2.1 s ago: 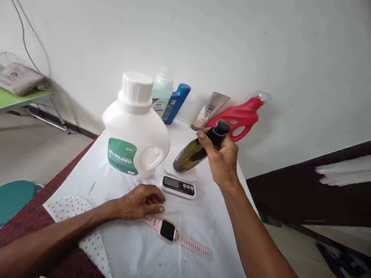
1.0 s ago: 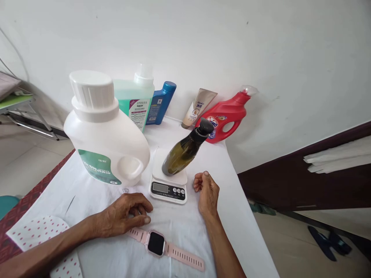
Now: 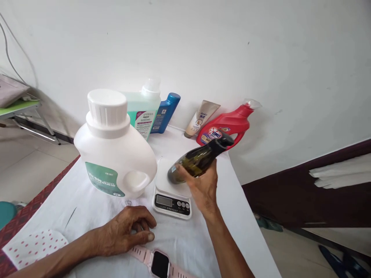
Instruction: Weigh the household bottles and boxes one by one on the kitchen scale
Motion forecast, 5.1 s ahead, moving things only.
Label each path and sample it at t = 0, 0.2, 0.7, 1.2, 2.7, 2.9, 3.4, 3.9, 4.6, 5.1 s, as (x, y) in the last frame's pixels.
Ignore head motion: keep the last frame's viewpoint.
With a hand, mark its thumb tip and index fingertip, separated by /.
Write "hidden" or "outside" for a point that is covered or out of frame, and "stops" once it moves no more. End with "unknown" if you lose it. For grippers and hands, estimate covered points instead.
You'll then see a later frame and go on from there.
dark olive pump bottle: (196, 161) (209, 140) (201, 131) (200, 129) hidden hidden (197, 124) stops
blue plastic bottle: (165, 114) (165, 114) (165, 114) (165, 114) (189, 126) (212, 125) (200, 161) stops
right hand: (178, 162)/(199, 155) (189, 142)/(211, 135) (186, 132)/(205, 128) (186, 129)/(206, 125) (186, 120)/(195, 118) (205, 122)/(217, 117) (193, 160)/(202, 153) (234, 186)/(213, 186) (211, 187)/(202, 193) (210, 186)/(206, 176)

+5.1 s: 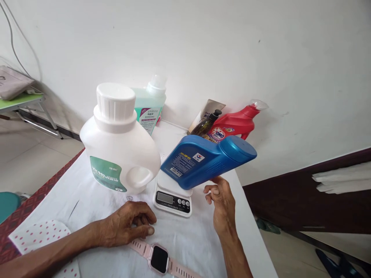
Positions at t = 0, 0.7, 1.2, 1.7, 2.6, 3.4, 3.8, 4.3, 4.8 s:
blue plastic bottle: (203, 161) hidden hidden hidden (186, 130) stops
translucent jug of green liquid: (148, 107) (148, 107) (148, 107) (148, 107) (160, 104) (197, 107) (228, 142) (223, 153) (226, 157)

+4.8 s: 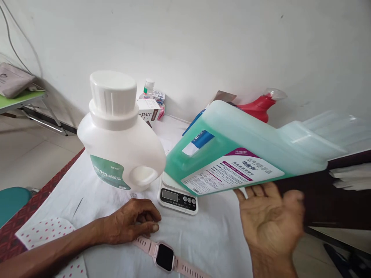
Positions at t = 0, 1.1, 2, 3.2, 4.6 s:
translucent jug of green liquid: (238, 153) (238, 153) (233, 153) (273, 164) (247, 143)
left hand: (160, 228)/(159, 225) (161, 227)/(160, 225) (161, 225)/(159, 224) (160, 222)/(160, 222) (164, 220)/(161, 221)
right hand: (289, 187)/(251, 177) (219, 193)/(215, 204) (220, 181)/(234, 156) (263, 169)/(275, 167) (251, 143)/(255, 143)

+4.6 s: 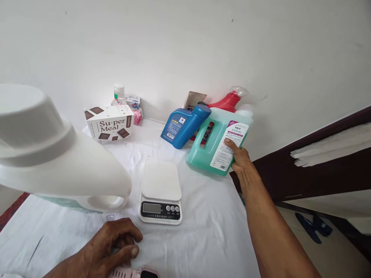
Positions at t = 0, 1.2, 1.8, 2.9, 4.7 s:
translucent jug of green liquid: (219, 141) (229, 149) (228, 155) (230, 137) (229, 135)
white Super Meal box: (110, 124) (110, 124) (110, 124) (110, 124) (137, 131)
left hand: (139, 245)/(139, 243) (137, 247)/(138, 244) (137, 253)/(136, 250) (139, 245)/(139, 245) (132, 257)/(134, 251)
right hand: (222, 141)/(227, 140) (255, 160)/(265, 161) (220, 154)/(215, 161) (234, 139)/(242, 148) (120, 130)/(117, 113)

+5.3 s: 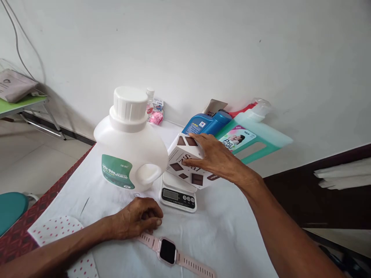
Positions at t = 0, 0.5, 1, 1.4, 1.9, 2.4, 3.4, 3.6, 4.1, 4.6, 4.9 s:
white Super Meal box: (191, 163) (197, 163) (197, 163) (197, 163) (197, 163) (197, 162) (231, 167) stops
large white detergent jug: (130, 149) (130, 149) (130, 149) (130, 149) (130, 149) (130, 149) (130, 149) (130, 149) (131, 145) (191, 122) (218, 144)
right hand: (181, 161)/(185, 137) (218, 190)/(213, 204) (207, 191)/(203, 204) (204, 191)/(201, 203) (210, 193)/(216, 181) (201, 170)/(210, 152) (228, 177)/(276, 177) (199, 176)/(222, 160) (134, 165)/(141, 158) (189, 144)/(202, 169) (216, 151)/(231, 176)

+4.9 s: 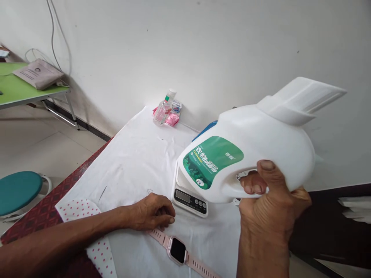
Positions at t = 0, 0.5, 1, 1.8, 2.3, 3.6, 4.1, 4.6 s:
large white detergent jug: (252, 151) (241, 149) (240, 150) (240, 150) (240, 150) (333, 228) (305, 213) (290, 210)
left hand: (173, 223)/(173, 223) (175, 220)/(174, 220) (176, 219)/(175, 220) (176, 219)/(176, 221) (176, 220)/(176, 222) (175, 224)/(172, 226) (177, 230)/(172, 228) (185, 236)/(177, 228)
right hand: (252, 158)/(264, 185) (245, 158)/(249, 181) (257, 206)/(237, 209) (234, 201)/(224, 211) (236, 202)/(225, 211) (347, 234)/(368, 277) (332, 231)/(327, 250) unknown

